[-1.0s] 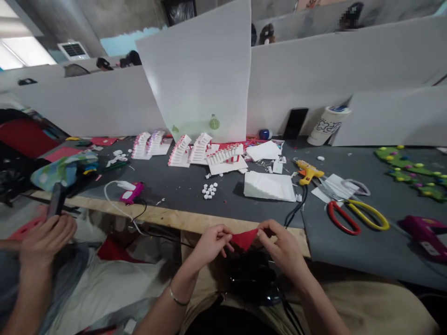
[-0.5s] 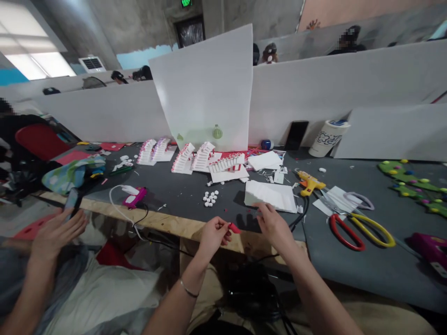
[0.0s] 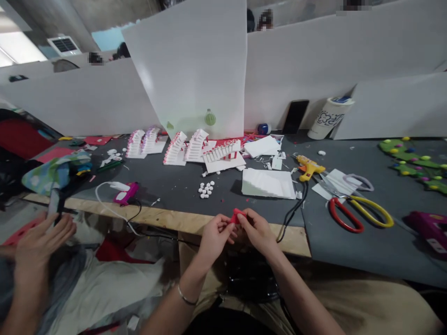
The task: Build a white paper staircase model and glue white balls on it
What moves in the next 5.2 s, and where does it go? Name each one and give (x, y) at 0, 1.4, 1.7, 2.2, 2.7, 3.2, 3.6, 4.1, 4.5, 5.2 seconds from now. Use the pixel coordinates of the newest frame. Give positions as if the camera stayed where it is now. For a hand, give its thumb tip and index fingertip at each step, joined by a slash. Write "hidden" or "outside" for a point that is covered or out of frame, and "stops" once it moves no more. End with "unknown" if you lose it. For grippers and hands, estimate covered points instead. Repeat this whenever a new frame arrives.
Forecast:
small red paper piece: (237, 216) (241, 237) (242, 236) (241, 235) stops
left hand: (236, 224)/(232, 225) (236, 230)/(241, 227) (237, 228)/(240, 228) (235, 225)/(240, 227) (230, 223)/(238, 226) (233, 227)/(237, 229) (234, 229)/(230, 229) (238, 233)/(232, 231) (238, 234)/(238, 233) (238, 230)/(238, 238)
right hand: (237, 216)/(239, 224) (239, 232)/(236, 240) (240, 232)/(234, 239) (238, 229)/(234, 237) (237, 230)/(236, 239) (237, 231)/(234, 239) (238, 234)/(235, 237) (243, 233)/(237, 231) (239, 228)/(238, 236) (241, 232)/(238, 232)

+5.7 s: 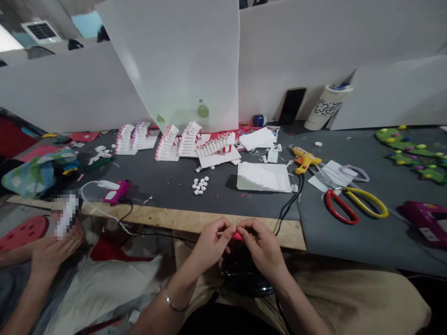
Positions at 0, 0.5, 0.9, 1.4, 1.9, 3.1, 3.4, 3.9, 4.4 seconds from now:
left hand: (236, 227)/(234, 237) (239, 232)/(235, 232) (236, 228)/(233, 234) (235, 227)/(231, 238) (236, 231)/(236, 236) (230, 229)/(231, 227) (231, 229)/(233, 228) (228, 233)/(231, 236) (229, 232)/(228, 233)
right hand: (239, 228)/(236, 232) (239, 229)/(237, 232) (241, 228)/(237, 228) (239, 232)/(236, 232) (239, 232)/(236, 231) (240, 229)/(238, 229) (241, 231)/(239, 231) (240, 232)/(238, 232) (239, 239)/(235, 232)

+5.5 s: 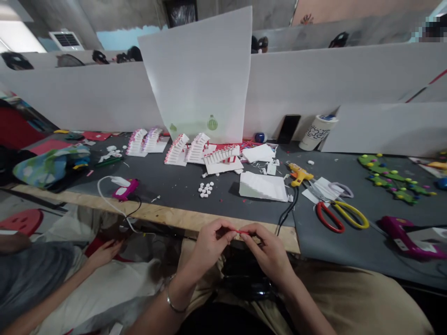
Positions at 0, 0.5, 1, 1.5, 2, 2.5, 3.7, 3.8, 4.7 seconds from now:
small red paper piece: (237, 233) (237, 231) (254, 222) (246, 226) (243, 224) (252, 224) (249, 223) (248, 222) (245, 220)
left hand: (235, 233)/(235, 233) (236, 233)/(233, 233) (256, 226)/(254, 224) (250, 228)/(245, 230) (244, 225)/(242, 226) (251, 227)/(252, 227) (257, 226)/(253, 222) (254, 224)/(253, 223) (247, 223)/(248, 225)
right hand: (243, 234)/(239, 236) (244, 234)/(240, 235) (260, 227)/(254, 228) (252, 232)/(247, 242) (249, 225)/(246, 223) (252, 224)/(254, 225) (256, 220)/(255, 223) (255, 223)/(253, 225) (252, 222)/(251, 224)

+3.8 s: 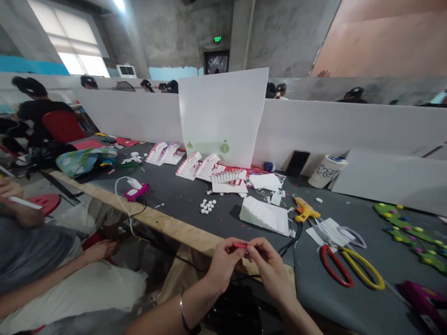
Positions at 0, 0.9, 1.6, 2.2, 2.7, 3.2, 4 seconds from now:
small red paper piece: (242, 246) (240, 243) (226, 218) (218, 218) (228, 217) (240, 221) (242, 224)
yellow hot glue gun: (305, 210) (305, 210) (300, 205) (329, 200) (303, 224) (297, 237) (287, 261)
left hand: (248, 249)/(247, 248) (241, 247)/(242, 249) (231, 219)/(231, 221) (220, 219)/(222, 223) (232, 219)/(233, 222) (245, 224)/(244, 226) (248, 227)/(246, 231)
right hand: (248, 247)/(247, 251) (246, 246)/(246, 250) (297, 213)/(301, 223) (312, 205)/(319, 210) (297, 232)/(294, 230) unknown

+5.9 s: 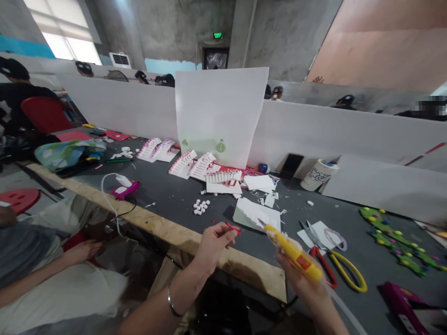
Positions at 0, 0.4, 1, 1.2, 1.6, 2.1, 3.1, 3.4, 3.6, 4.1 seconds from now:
small red paper piece: (234, 229) (223, 224) (206, 218) (213, 222) (236, 239) (245, 234) (244, 235) (244, 237) (243, 238) (246, 234)
yellow hot glue gun: (294, 253) (301, 218) (293, 218) (291, 218) (296, 216) stops
left hand: (240, 231)/(237, 236) (228, 225)/(226, 230) (215, 220)/(210, 228) (222, 226)/(217, 233) (231, 240)/(232, 243) (239, 234)/(240, 237) (240, 236)/(240, 237) (242, 240)/(241, 239) (240, 240)/(241, 242) (246, 241)/(236, 237)
right hand: (276, 252)/(275, 252) (293, 207)/(293, 216) (298, 219)/(302, 220) (293, 217)/(293, 220) (236, 240)/(239, 244) (247, 232)/(247, 238) (246, 237)/(246, 239) (247, 239)/(246, 241) (245, 243)/(246, 242) (245, 237)/(244, 241)

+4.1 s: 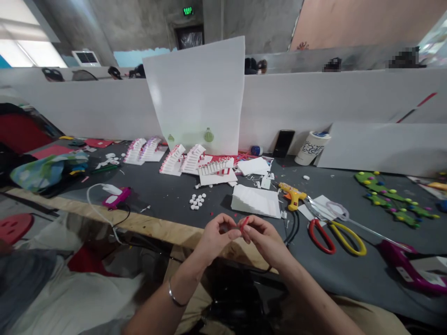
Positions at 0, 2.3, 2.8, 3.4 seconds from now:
small red paper piece: (243, 223) (225, 225) (235, 231) (234, 234)
scissors with red and yellow handles: (327, 227) (373, 268) (269, 273) (262, 270)
left hand: (243, 231)/(234, 228) (226, 222)/(230, 229) (235, 230)/(238, 238) (238, 236)/(234, 238)
right hand: (242, 227)/(243, 230) (342, 259)/(345, 252) (254, 278)/(258, 258) (254, 274)/(247, 267)

